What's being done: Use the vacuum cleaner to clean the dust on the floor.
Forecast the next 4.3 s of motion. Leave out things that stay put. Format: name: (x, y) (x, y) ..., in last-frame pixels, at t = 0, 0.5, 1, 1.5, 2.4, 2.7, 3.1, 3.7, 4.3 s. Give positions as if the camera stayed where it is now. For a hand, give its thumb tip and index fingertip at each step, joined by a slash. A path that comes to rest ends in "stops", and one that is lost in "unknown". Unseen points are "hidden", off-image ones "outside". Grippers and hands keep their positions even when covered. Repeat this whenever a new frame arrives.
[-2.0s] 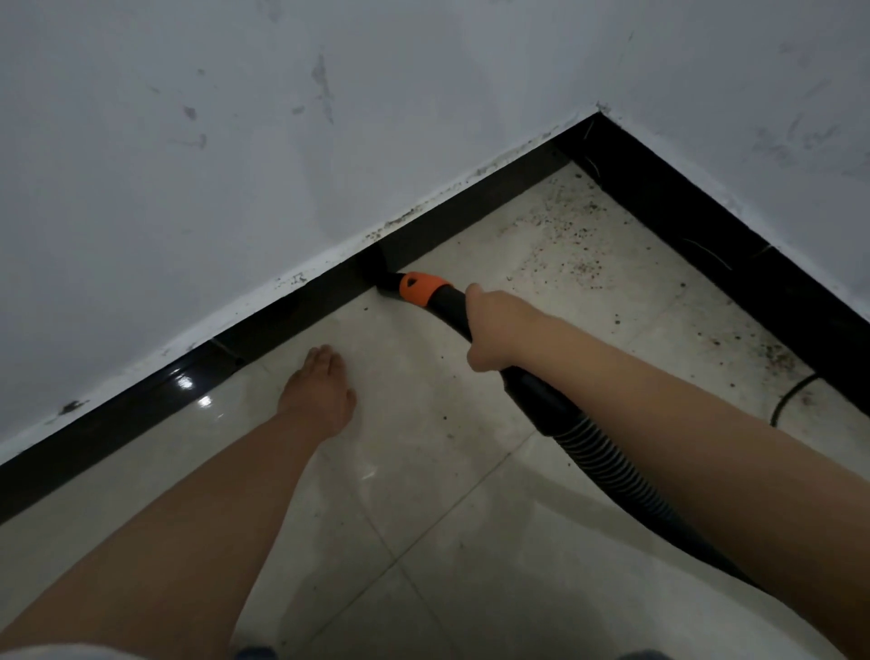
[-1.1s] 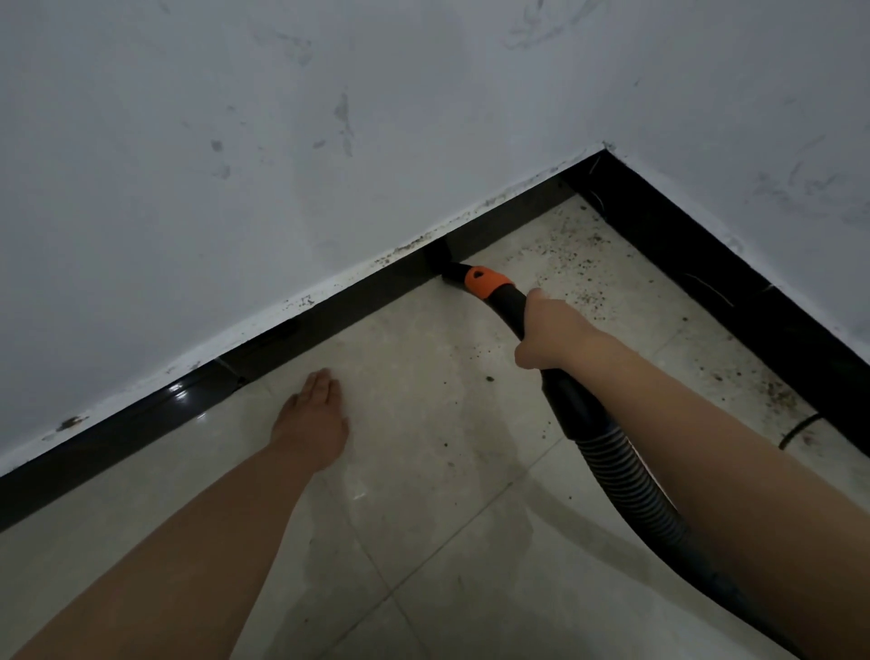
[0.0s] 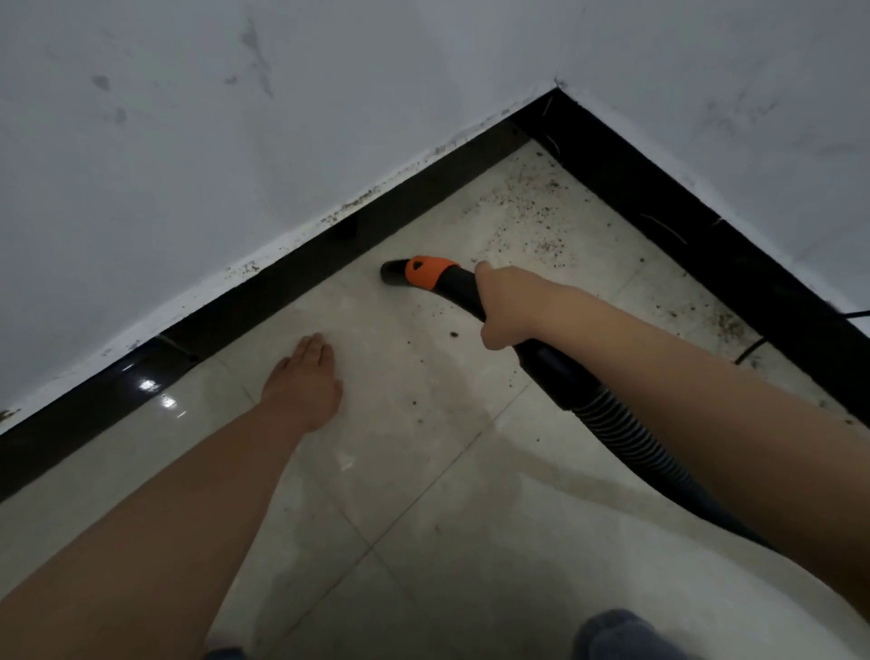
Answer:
black and orange vacuum hose handle: (461, 288) (542, 367) (561, 368) (532, 352) (550, 317) (539, 264) (573, 286) (631, 290) (597, 289)
left hand: (335, 373)/(320, 335) (369, 376)/(357, 335) (378, 384)/(367, 344) (366, 376)/(353, 339) (372, 367)/(359, 331) (380, 370)/(367, 332) (384, 366)/(371, 328) (397, 358)/(385, 321) (406, 358)/(392, 321)
right hand: (488, 330)/(477, 286) (586, 404)/(561, 363) (600, 408)/(580, 366) (566, 392)/(549, 352) (605, 342)/(574, 312) (595, 280)/(573, 270) (641, 315)/(612, 296) (698, 329)/(664, 302) (659, 322)/(631, 298)

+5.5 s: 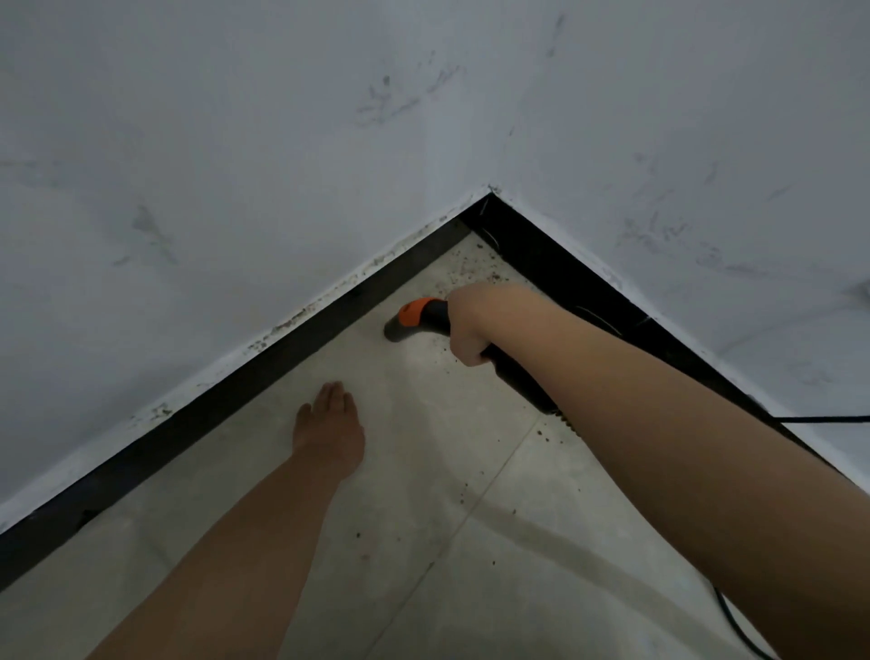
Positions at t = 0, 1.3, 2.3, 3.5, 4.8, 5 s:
black and orange vacuum hose handle: (436, 317) (509, 293) (482, 313) (530, 309) (506, 293) (488, 309)
right hand: (481, 341)/(465, 326) (525, 332)/(526, 294) (489, 356)/(494, 320) (527, 336)/(540, 311) (501, 320)/(518, 295) (488, 336)/(499, 306)

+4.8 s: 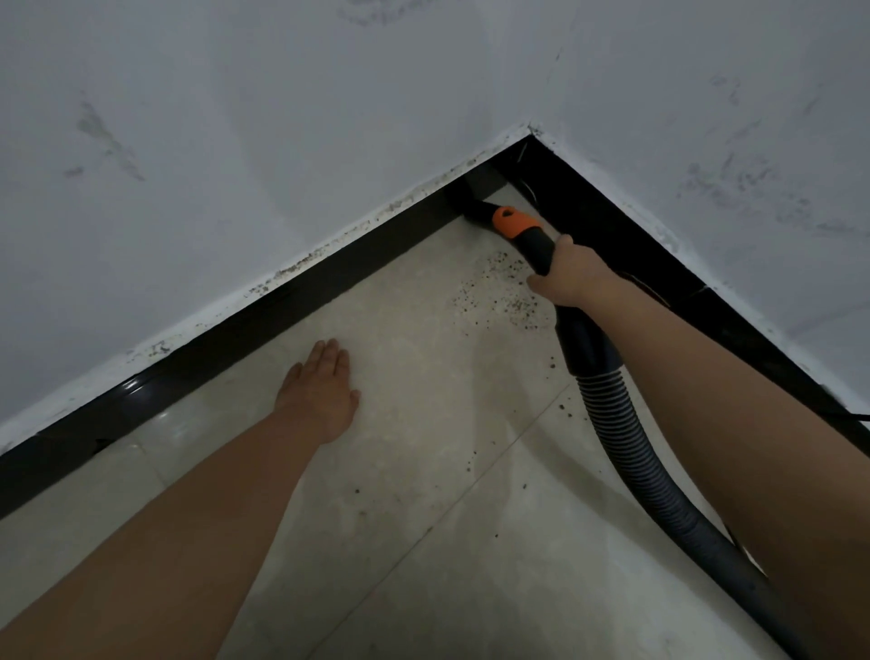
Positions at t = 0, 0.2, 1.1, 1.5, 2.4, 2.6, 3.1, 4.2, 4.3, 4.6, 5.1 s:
black and orange vacuum hose handle: (537, 249) (515, 266) (472, 298) (527, 306) (542, 302) (539, 337) (563, 374) (486, 365) (472, 368) (399, 368) (417, 429)
left hand: (355, 382)/(339, 340) (363, 392)/(344, 348) (368, 401)/(347, 351) (369, 407)/(350, 356) (359, 397)/(339, 348) (368, 400)/(351, 350) (388, 408)/(373, 361) (316, 416)/(293, 371) (317, 423)/(294, 378) (296, 428)/(274, 384) (274, 424)/(253, 384)
right hand: (529, 280)/(552, 252) (512, 297)/(528, 264) (475, 331)/(485, 298) (531, 354)/(541, 314) (556, 352)/(558, 308) (565, 384)/(556, 335) (594, 422)/(581, 372) (514, 411)/(504, 360) (501, 414)/(491, 363) (431, 412)/(420, 361) (453, 469)/(430, 411)

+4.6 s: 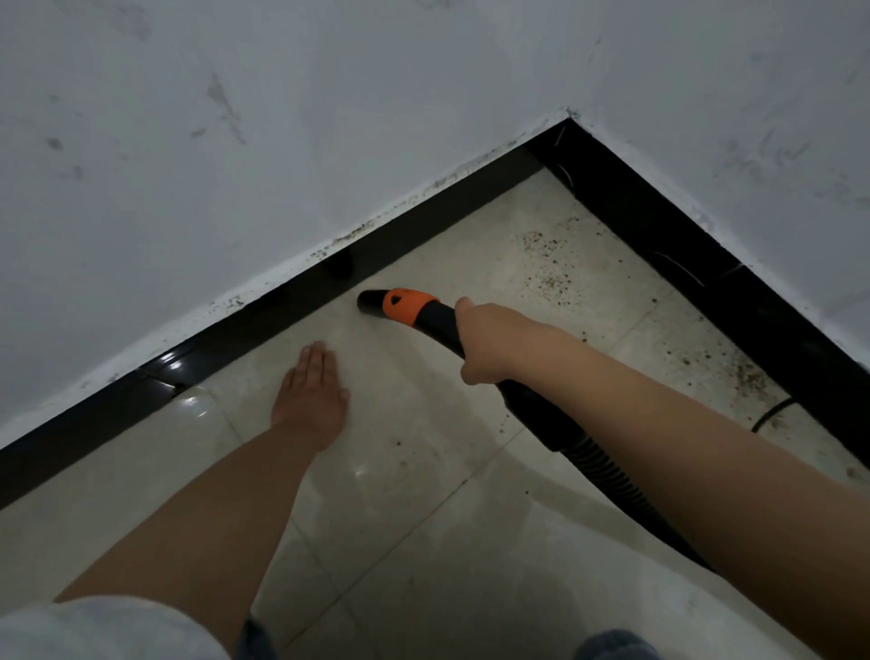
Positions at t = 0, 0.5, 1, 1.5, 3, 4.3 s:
black and orange vacuum hose handle: (440, 324) (456, 376) (570, 292) (567, 281) (592, 289) (605, 262)
left hand: (342, 382)/(323, 343) (323, 377)/(304, 341) (372, 356)/(357, 321) (427, 353)/(413, 317) (445, 307)/(434, 277) (451, 326)/(443, 290)
right hand: (468, 364)/(459, 320) (489, 410)/(468, 362) (581, 339)/(584, 297) (589, 327)/(580, 291) (591, 327)/(603, 290) (592, 286)/(619, 272)

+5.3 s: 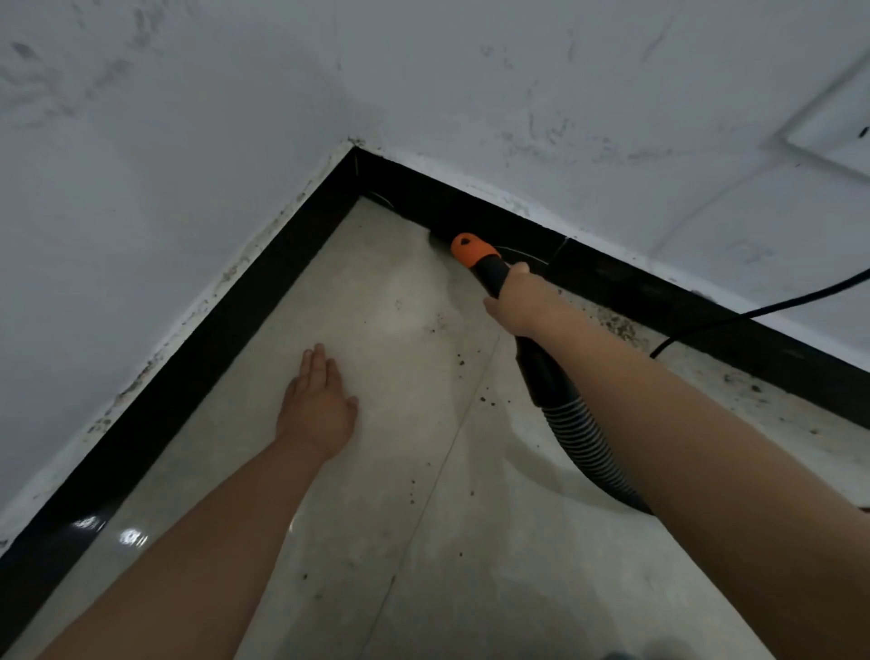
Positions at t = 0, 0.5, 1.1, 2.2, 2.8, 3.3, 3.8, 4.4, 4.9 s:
black and orange vacuum hose handle: (493, 275) (571, 318) (490, 299) (407, 240) (412, 256) (381, 277) (391, 270) (337, 323) (382, 386)
left hand: (350, 389)/(324, 350) (396, 385)/(377, 343) (373, 405)/(350, 362) (336, 384)/(317, 346) (318, 378)/(296, 342) (286, 405)/(296, 423) (288, 433)/(290, 434) (267, 402)/(247, 370) (231, 440)/(228, 391)
right hand: (491, 299)/(510, 276) (560, 341)/(590, 330) (496, 332)/(507, 299) (430, 268)/(438, 249) (438, 287)/(446, 265) (402, 312)/(410, 284) (409, 301)/(417, 276) (355, 364)/(359, 323) (398, 427)/(399, 381)

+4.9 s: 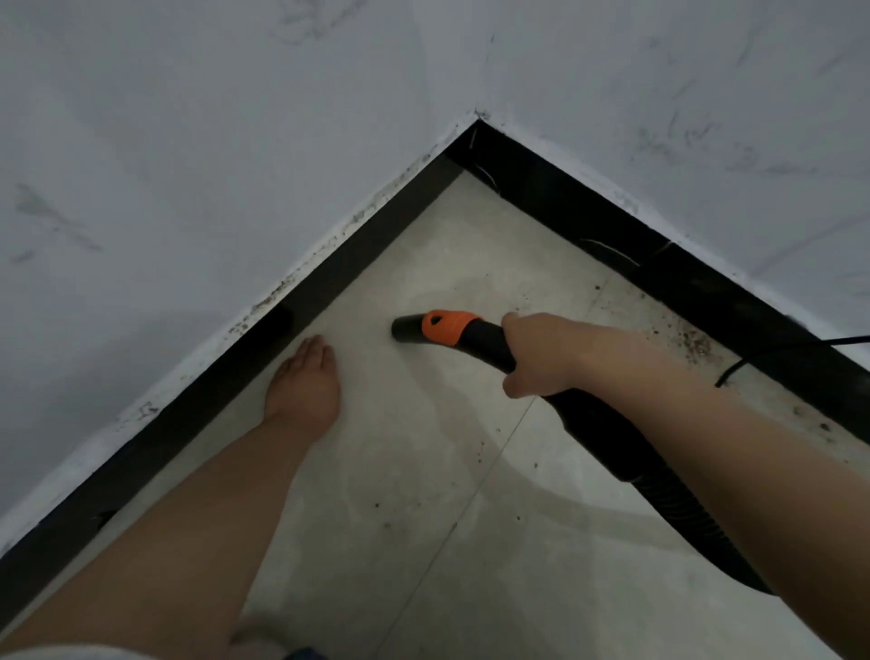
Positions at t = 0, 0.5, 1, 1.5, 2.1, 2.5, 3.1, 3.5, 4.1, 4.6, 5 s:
black and orange vacuum hose handle: (487, 343) (533, 292) (544, 313) (583, 323) (624, 331) (663, 333) (690, 423) (717, 435) (688, 397) (605, 346) (613, 391)
left hand: (321, 370)/(322, 326) (337, 375)/(344, 333) (377, 374)/(371, 337) (410, 362)/(399, 331) (415, 364)/(407, 326) (423, 371)/(416, 336) (461, 393)/(458, 354) (465, 403)/(458, 357) (479, 394)/(470, 351) (433, 389)/(421, 346) (418, 377)/(407, 336)
right hand: (501, 382)/(500, 343) (543, 329)/(548, 295) (566, 356)/(561, 325) (611, 365)/(603, 333) (649, 370)/(645, 344) (680, 374)/(677, 347) (714, 466)/(705, 426) (739, 482)/(729, 439) (700, 440)/(702, 401) (622, 387)/(622, 347) (636, 430)/(629, 389)

